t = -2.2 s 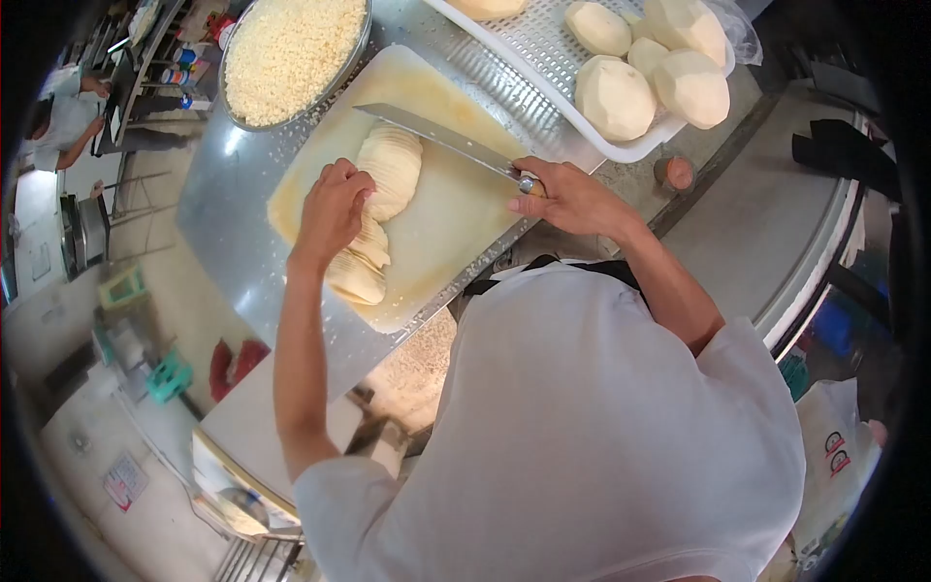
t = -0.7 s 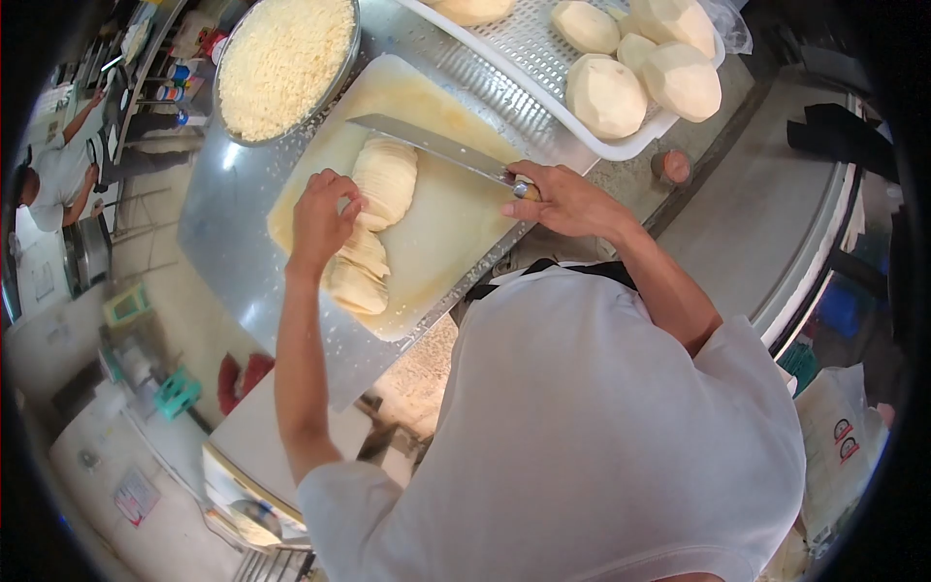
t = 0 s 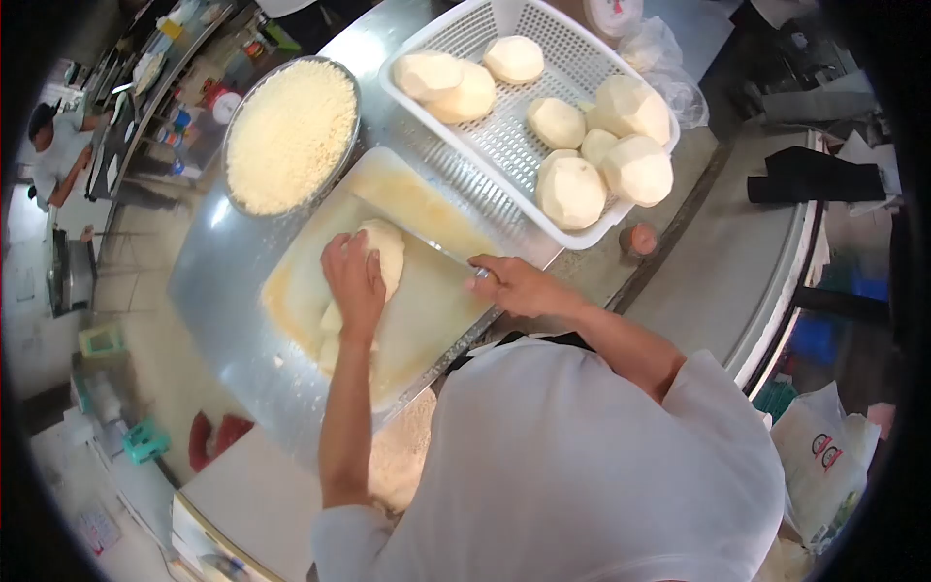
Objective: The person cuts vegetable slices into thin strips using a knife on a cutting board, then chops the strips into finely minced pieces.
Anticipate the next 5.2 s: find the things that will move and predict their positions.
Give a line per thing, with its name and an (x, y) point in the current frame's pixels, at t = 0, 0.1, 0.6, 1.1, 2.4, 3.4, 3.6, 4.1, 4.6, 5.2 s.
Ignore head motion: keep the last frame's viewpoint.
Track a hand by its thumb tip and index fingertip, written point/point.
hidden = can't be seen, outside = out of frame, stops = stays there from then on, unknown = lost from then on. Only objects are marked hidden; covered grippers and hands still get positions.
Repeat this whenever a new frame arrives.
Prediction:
steel cleaver: (425, 239) (423, 239) (414, 241) (401, 240) (387, 242) (381, 244) (384, 251) (371, 255) (374, 254) (386, 257)
stack of pale vegetable slices: (378, 259) (377, 258) (377, 259) (377, 256) (374, 266) (368, 271) (354, 271) (350, 273) (366, 276) (379, 275)
left hand: (372, 255)/(362, 230) (380, 250)/(380, 230) (379, 247)/(374, 226) (377, 247)/(373, 229) (372, 257)/(364, 237) (375, 270)/(371, 246) (374, 270)/(368, 254) (371, 268)/(362, 252) (369, 266)/(360, 250) (345, 264)/(338, 256)
right hand: (466, 282)/(472, 271) (464, 280)/(475, 273) (461, 279)/(467, 273) (452, 279)/(462, 279) (440, 282)/(448, 275) (434, 281)/(445, 276) (434, 292)/(439, 280) (429, 297)/(440, 288) (430, 292)/(443, 290) (449, 295)/(458, 286)

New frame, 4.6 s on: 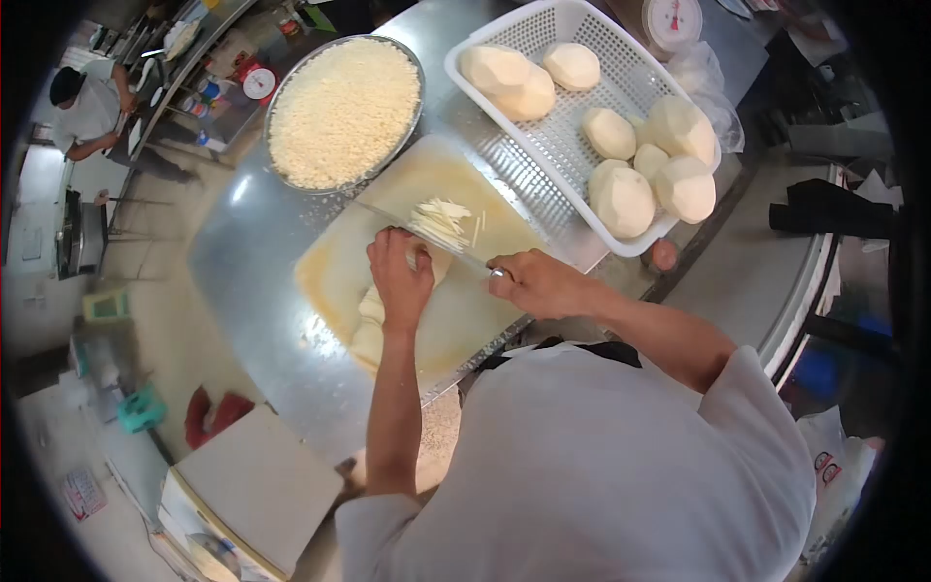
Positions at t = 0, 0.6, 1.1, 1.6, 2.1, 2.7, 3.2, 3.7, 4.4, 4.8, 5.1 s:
steel cleaver: (433, 240) (444, 245) (453, 253) (445, 287) (447, 286) (449, 254) (427, 242) (424, 247) (409, 239) stops
left hand: (417, 253)/(411, 235) (397, 248)/(390, 239) (426, 262)/(414, 255) (425, 220)/(430, 213) (427, 171)/(440, 150) (416, 267)/(414, 245) (417, 271)/(414, 244) (416, 269)/(414, 246) (413, 263)/(407, 243) (413, 264)/(409, 249) (411, 277)/(409, 255)
right hand: (490, 284)/(498, 283) (505, 289)/(511, 281) (502, 297)/(507, 286) (497, 322)/(498, 307) (506, 328)/(509, 309) (513, 309)/(510, 291) (487, 289)/(490, 279) (478, 291)/(481, 278) (462, 280)/(463, 269) (457, 288)/(460, 276) (454, 277)/(461, 270)

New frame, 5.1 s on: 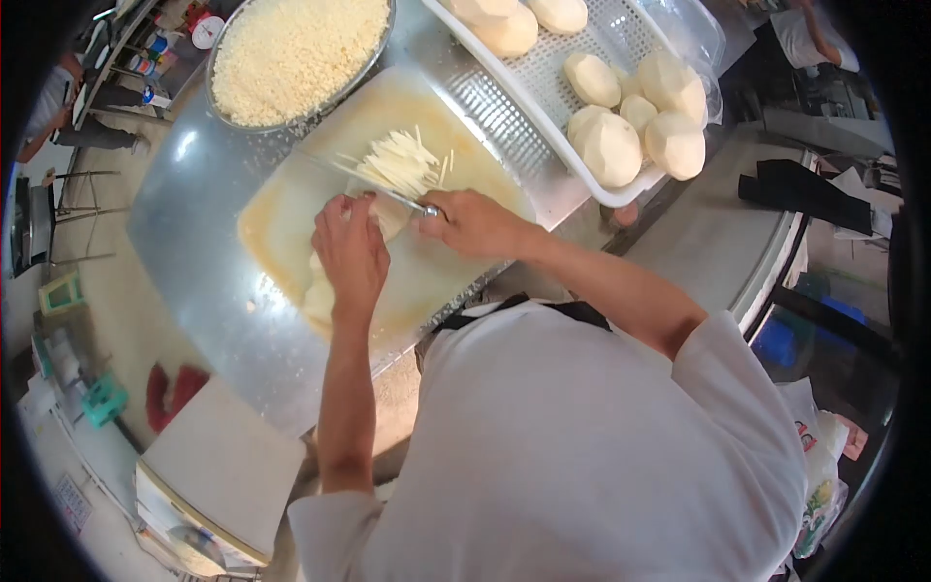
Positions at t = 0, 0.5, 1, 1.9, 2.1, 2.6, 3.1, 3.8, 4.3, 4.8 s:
steel cleaver: (371, 182) (368, 192) (363, 188) (359, 197) (358, 195) (354, 197) (353, 204) (346, 199) (344, 205) (344, 207)
stack of pale vegetable slices: (377, 218) (374, 221) (373, 221) (365, 227) (363, 229) (364, 235) (360, 237) (357, 237) (355, 243) (347, 252)
left hand: (370, 223)/(368, 197) (374, 223)/(368, 195) (372, 222)/(364, 196) (371, 219)/(359, 201) (366, 221)/(360, 201) (365, 235)/(360, 210) (365, 233)/(360, 211) (364, 231)/(357, 210) (364, 234)/(357, 215) (353, 242)/(353, 217)
right hand: (422, 221)/(428, 215) (425, 237)/(426, 221) (417, 236)/(421, 217) (415, 243)/(418, 224) (414, 239)/(414, 219) (410, 245)/(413, 222) (412, 254)/(412, 229) (402, 248)/(408, 223) (407, 258)/(407, 233) (402, 257)/(408, 247)

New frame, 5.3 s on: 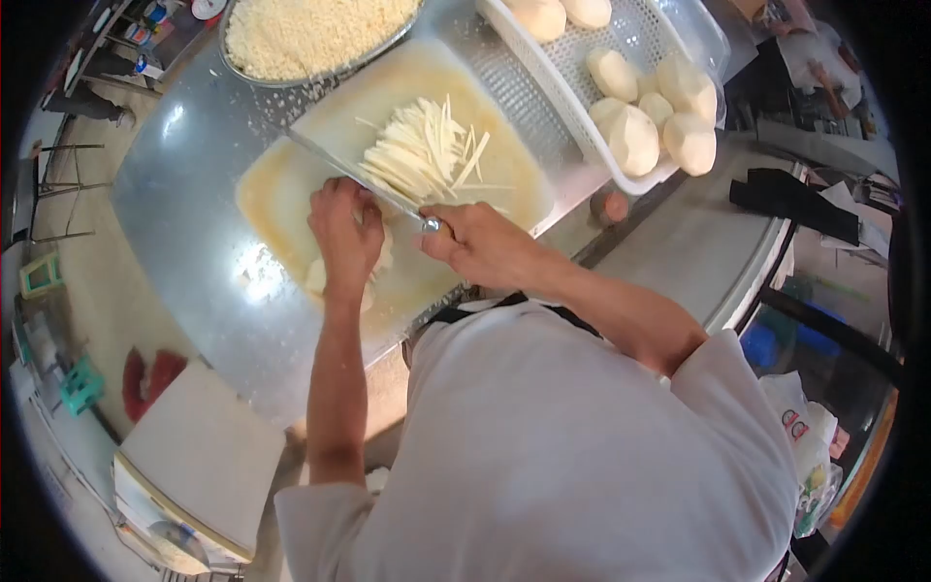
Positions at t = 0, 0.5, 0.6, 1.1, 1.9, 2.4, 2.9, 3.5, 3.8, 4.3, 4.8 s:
steel cleaver: (364, 179) (360, 176) (359, 180) (358, 177) (352, 183) (351, 183) (343, 187) (342, 189) (348, 189) (337, 192) (341, 203)
stack of pale vegetable slices: (359, 227) (359, 228) (358, 232) (358, 239) (357, 246) (356, 245) (352, 250) (355, 250) (355, 250) (353, 255) (350, 257)
left hand: (365, 204)/(365, 184) (365, 206)/(363, 191) (367, 209)/(365, 195) (359, 215)/(363, 203) (365, 224)/(365, 207) (364, 220)/(361, 202) (364, 222)/(357, 203) (364, 220)/(356, 202) (357, 237)/(356, 218) stops
right hand: (424, 233)/(427, 220) (417, 237)/(418, 215) (417, 244)/(419, 223) (410, 236)/(411, 219) (409, 244)/(410, 223) (404, 241)/(414, 234) (404, 247)/(416, 245) (401, 250)/(413, 243) (400, 251)/(408, 231) (401, 255)/(408, 237) (407, 268)/(413, 255)

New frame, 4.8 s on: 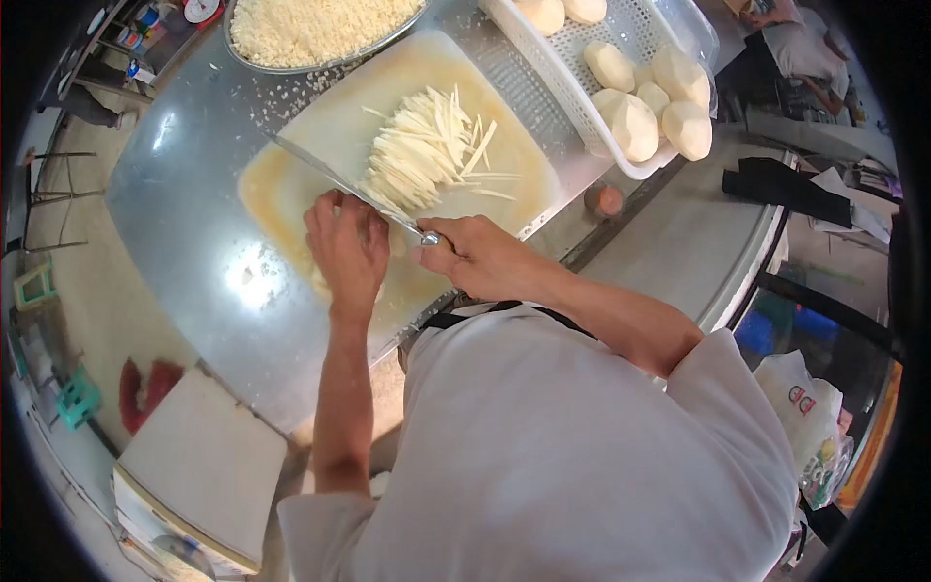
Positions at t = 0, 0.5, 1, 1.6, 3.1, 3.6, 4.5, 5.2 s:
steel cleaver: (354, 188) (358, 184) (354, 184) (351, 187) (346, 199) (339, 203) (343, 210) (340, 212)
left hand: (373, 219)/(366, 199) (369, 217)/(365, 199) (365, 242)/(367, 213) (368, 241)/(363, 213) (363, 240)/(359, 215) (356, 241)/(358, 220) stops
right hand: (424, 251)/(427, 240) (424, 249)/(424, 235) (409, 247)/(414, 225) (408, 251)/(411, 228) (414, 264)/(413, 237) (407, 260)/(406, 240) (418, 274)/(421, 255) (416, 269)/(415, 246)

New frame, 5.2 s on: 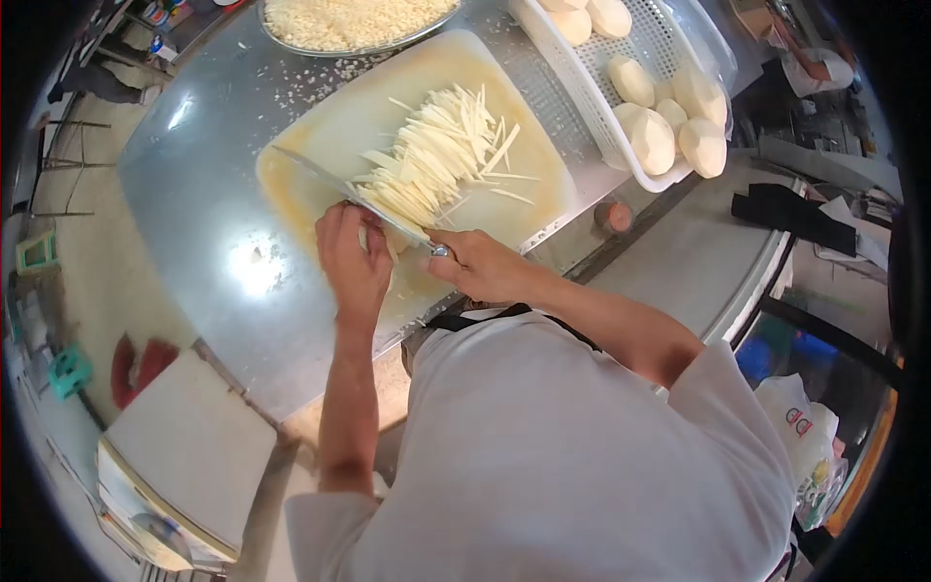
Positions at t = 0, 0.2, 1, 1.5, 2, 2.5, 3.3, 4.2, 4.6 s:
right hand: (432, 260)/(431, 240) (433, 263)/(435, 247) (429, 266)/(434, 256) (423, 264)/(436, 259) (439, 247)/(444, 236) (433, 249)/(443, 246) (434, 257)/(437, 242) (423, 253)/(425, 235) (431, 261)/(432, 242)

